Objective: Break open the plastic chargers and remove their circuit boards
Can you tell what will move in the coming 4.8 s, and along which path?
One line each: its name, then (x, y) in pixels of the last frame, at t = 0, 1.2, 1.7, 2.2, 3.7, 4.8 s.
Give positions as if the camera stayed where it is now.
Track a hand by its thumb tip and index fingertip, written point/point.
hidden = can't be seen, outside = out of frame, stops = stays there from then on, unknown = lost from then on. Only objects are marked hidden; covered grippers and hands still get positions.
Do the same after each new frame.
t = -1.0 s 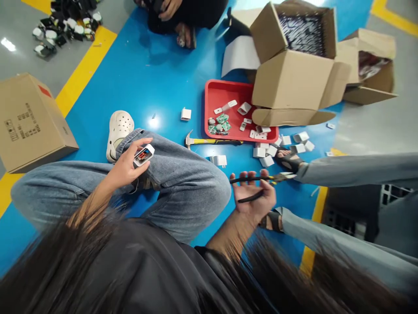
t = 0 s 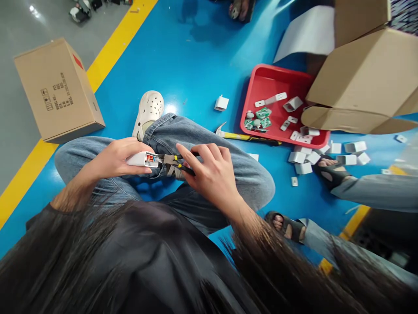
black and yellow pliers: (178, 162) (159, 161) (165, 153) (276, 150) (222, 164) (221, 166)
white plastic charger: (144, 160) (158, 158) (153, 156) (147, 153) (241, 138) (264, 151)
green circuit board: (151, 160) hidden hidden (305, 115) hidden hidden
left hand: (152, 170)/(153, 156) (152, 162)/(161, 153) unknown
right hand: (184, 166)/(176, 145) (177, 167)/(180, 163) (183, 169)/(189, 161) (294, 159)/(281, 163) (236, 167)/(239, 165) (252, 153)/(269, 145)

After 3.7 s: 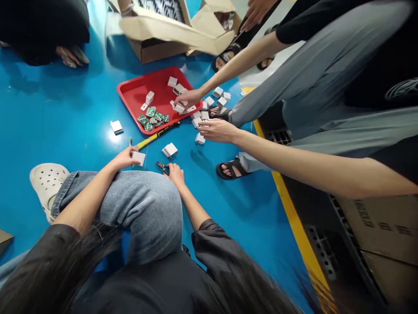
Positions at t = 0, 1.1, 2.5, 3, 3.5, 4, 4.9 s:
white plastic charger: (138, 159) (168, 148) hidden (174, 156) (171, 148) stops
white plastic charger: (117, 127) (117, 127) (117, 127) (117, 127) (117, 127) (120, 137) (89, 178)
green circuit board: hidden hidden hidden hidden hidden (117, 136) (86, 179)
left hand: (140, 163)/(138, 152) (146, 157)/(142, 155) (129, 158)/(127, 154) (129, 159)/(127, 156) (128, 159)/(128, 158) (118, 156)/(109, 145) (100, 185)/(83, 169)
right hand: (165, 171)/(167, 166) (166, 152)/(171, 139) unknown

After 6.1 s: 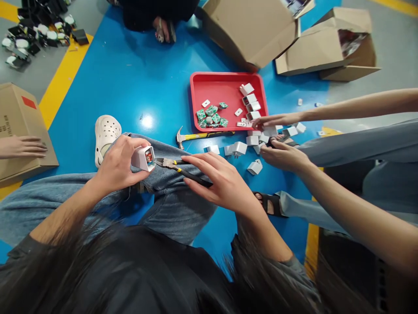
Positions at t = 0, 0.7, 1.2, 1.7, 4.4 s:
black and yellow pliers: (181, 169) (166, 171) (219, 149) (218, 130) hidden
white plastic charger: (144, 158) (143, 165) (110, 158) (147, 145) (175, 149)
green circuit board: (150, 157) (186, 136) (204, 125) (206, 124) hidden
left hand: (148, 166)/(148, 147) (144, 168)/(150, 154) (116, 168)/(116, 146) (152, 159)/(150, 137) (178, 162)/(176, 140)
right hand: (186, 179)/(179, 158) (170, 180)/(173, 167) (218, 155)/(218, 152) (221, 127)/(224, 134) (229, 152)/(199, 138)

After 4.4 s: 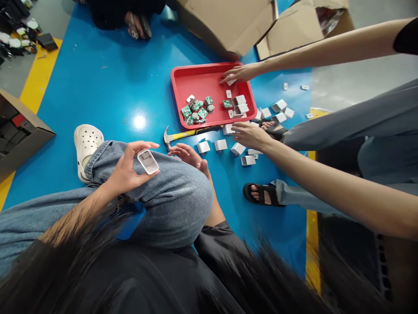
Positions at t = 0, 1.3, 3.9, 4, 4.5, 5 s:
black and yellow pliers: hidden (193, 162) (208, 150) (211, 148) (174, 159) (165, 162)
white plastic charger: (148, 161) (204, 143) hidden hidden hidden hidden
white plastic charger: hidden hidden (127, 147) (128, 148) (129, 157) (129, 157)
green circuit board: hidden hidden (130, 145) (132, 147) (133, 157) (137, 156)
left hand: (158, 172)/(151, 150) (167, 155)/(158, 127) (136, 161)/(128, 134) (136, 162)/(129, 136) (139, 175)/(133, 144) (136, 166)/(134, 142)
right hand: (210, 155)/(180, 141) (198, 144)/(210, 137) (218, 149)/(210, 157) (210, 156)/(205, 160) (185, 175)/(178, 170) (184, 174)/(170, 163)

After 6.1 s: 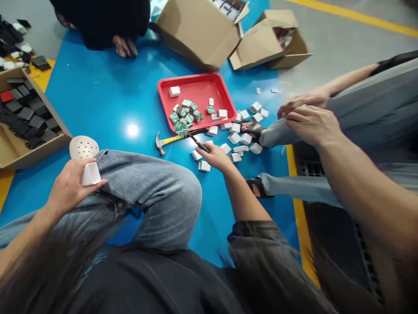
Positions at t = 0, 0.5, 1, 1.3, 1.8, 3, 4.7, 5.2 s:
black and yellow pliers: (196, 140) (188, 140) (349, 114) stops
white plastic charger: (91, 174) (120, 161) (144, 162) (172, 150) (210, 165) stops
left hand: (103, 182)/(96, 162) (131, 171)/(122, 153) (157, 178)/(149, 153) (176, 166)/(172, 136) (149, 160)/(142, 136) (149, 156)/(142, 140) (122, 162)/(126, 156) (120, 163)/(124, 158)
right hand: (197, 148)/(198, 150) (187, 146)/(192, 137) (174, 157)/(173, 145) (169, 164)/(158, 137) (204, 169)/(212, 166) (166, 146)/(168, 137) unknown

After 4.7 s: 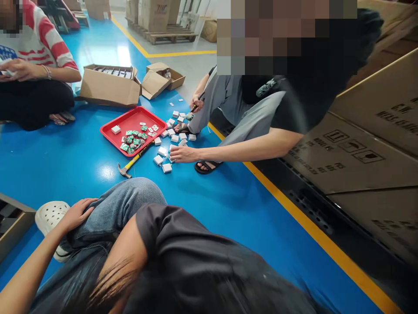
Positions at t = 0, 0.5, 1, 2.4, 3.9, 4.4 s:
left hand: (94, 208)/(98, 201) (93, 209)/(96, 203) (90, 210)/(94, 205) (86, 212)/(86, 215) (87, 212)/(87, 214) (86, 212)/(88, 211)

